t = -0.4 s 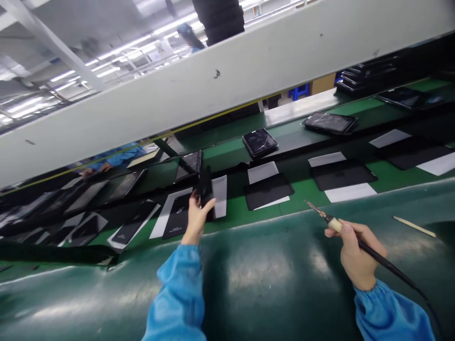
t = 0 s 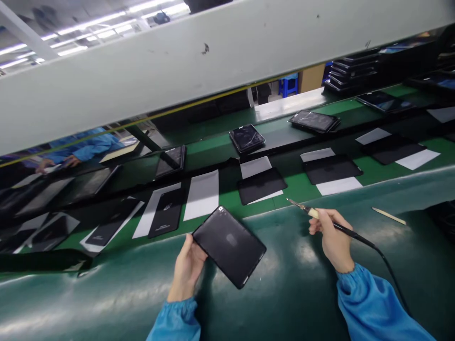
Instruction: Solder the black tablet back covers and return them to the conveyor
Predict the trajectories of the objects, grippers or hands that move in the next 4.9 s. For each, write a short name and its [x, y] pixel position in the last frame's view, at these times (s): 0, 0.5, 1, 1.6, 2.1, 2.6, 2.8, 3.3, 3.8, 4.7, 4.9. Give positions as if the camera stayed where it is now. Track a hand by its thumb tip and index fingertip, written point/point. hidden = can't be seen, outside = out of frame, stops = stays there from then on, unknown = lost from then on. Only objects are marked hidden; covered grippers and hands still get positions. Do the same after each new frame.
soldering iron: [328, 222] [326, 217] [309, 242] [284, 263] [283, 260] [279, 253] [280, 252] [279, 254] [281, 263] [279, 271] [282, 270]
black tablet back cover: [230, 246] [267, 251] [272, 259] [267, 259] [266, 257] [265, 259] [265, 260] [265, 259] [265, 257] [266, 253] [266, 253]
left hand: [194, 232]/[203, 230] [244, 263]/[238, 234] [256, 249]/[255, 242] [254, 252]/[250, 247] stops
right hand: [320, 211]/[315, 212] [321, 211]/[315, 207] [297, 236]/[295, 231] [277, 264]/[269, 261] [275, 262]/[269, 260] [272, 254]/[265, 254] [272, 253]/[265, 253] [271, 256]/[264, 255] [273, 260]/[267, 257] [272, 264]/[266, 261] [275, 263]/[269, 261]

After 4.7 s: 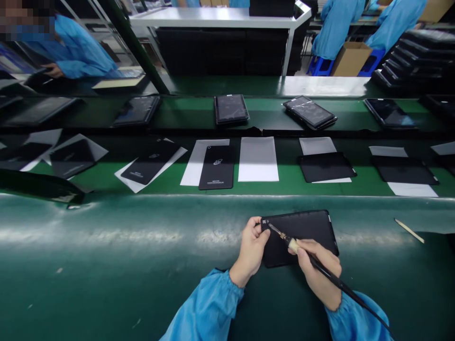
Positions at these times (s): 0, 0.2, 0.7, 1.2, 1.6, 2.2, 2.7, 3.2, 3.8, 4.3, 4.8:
soldering iron: [310, 259] [311, 257] [376, 228] [380, 229] [378, 229] [363, 229] [334, 246] [314, 252] [318, 249] [317, 242] [314, 244]
black tablet back cover: [299, 238] [300, 237] [291, 171] [305, 168] stops
black tablet back cover: [217, 168] [217, 168] [217, 168] [241, 164] [238, 184] [269, 235] [306, 248] [298, 247] stops
left hand: [273, 230]/[266, 224] [274, 229]/[266, 224] [256, 164]/[253, 162] [249, 169]/[229, 156] [215, 185]/[220, 177] [240, 241]/[229, 219] [279, 237]/[271, 223] [276, 233]/[269, 226] stops
right hand: [300, 249]/[294, 244] [302, 249]/[297, 245] [374, 216]/[366, 214] [379, 219]/[370, 214] [378, 218]/[368, 214] [357, 218]/[349, 214] [322, 241]/[318, 236] [303, 251]/[297, 247] [305, 247]/[298, 244] [303, 241]/[296, 238] [303, 243]/[295, 240]

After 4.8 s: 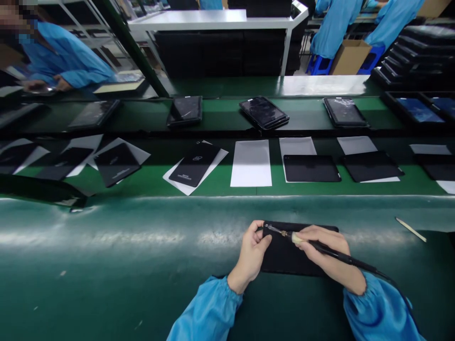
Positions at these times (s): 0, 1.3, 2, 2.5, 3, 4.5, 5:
soldering iron: [313, 244] [306, 265] [358, 231] [384, 228] [386, 228] [319, 253] [312, 250]
black tablet back cover: [299, 249] [301, 240] [303, 228] [307, 169] stops
black tablet back cover: [195, 164] [195, 164] [195, 164] [226, 161] hidden [302, 246] [295, 243]
left hand: [277, 235]/[269, 229] [274, 234]/[266, 227] [269, 219]/[261, 213] [246, 161]/[232, 148] unknown
right hand: [302, 243]/[294, 240] [296, 257]/[293, 250] [348, 220]/[346, 214] [377, 217]/[375, 211] [381, 217]/[375, 211] [305, 252]/[299, 248] [300, 250]/[294, 246]

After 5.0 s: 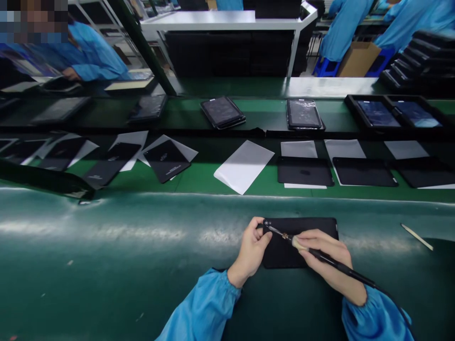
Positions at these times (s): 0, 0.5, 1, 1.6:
soldering iron: [314, 252] [321, 249] [317, 242] [314, 245]
right hand: [302, 251]/[296, 247] [307, 248]/[301, 243] [304, 243]/[297, 238] [301, 245]/[295, 240]

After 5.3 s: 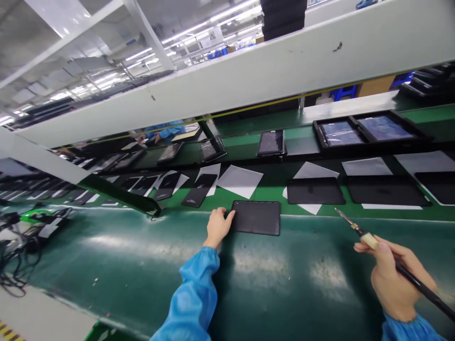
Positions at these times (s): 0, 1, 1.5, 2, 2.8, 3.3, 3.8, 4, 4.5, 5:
soldering iron: [385, 255] hidden hidden hidden [308, 254] [307, 252] [306, 243] [306, 241] [311, 244] [309, 246]
black tablet back cover: [256, 217] [280, 240] [283, 244] [287, 250] [291, 243] [292, 244] stops
left hand: [232, 212]/[228, 214] [290, 250]/[283, 235] unknown

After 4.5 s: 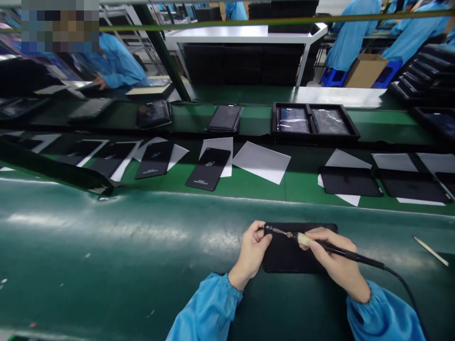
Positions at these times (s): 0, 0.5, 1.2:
soldering iron: [320, 244] [317, 245] [318, 257]
right hand: [309, 241]/[305, 243] [306, 242]/[301, 242] [310, 252]/[305, 248]

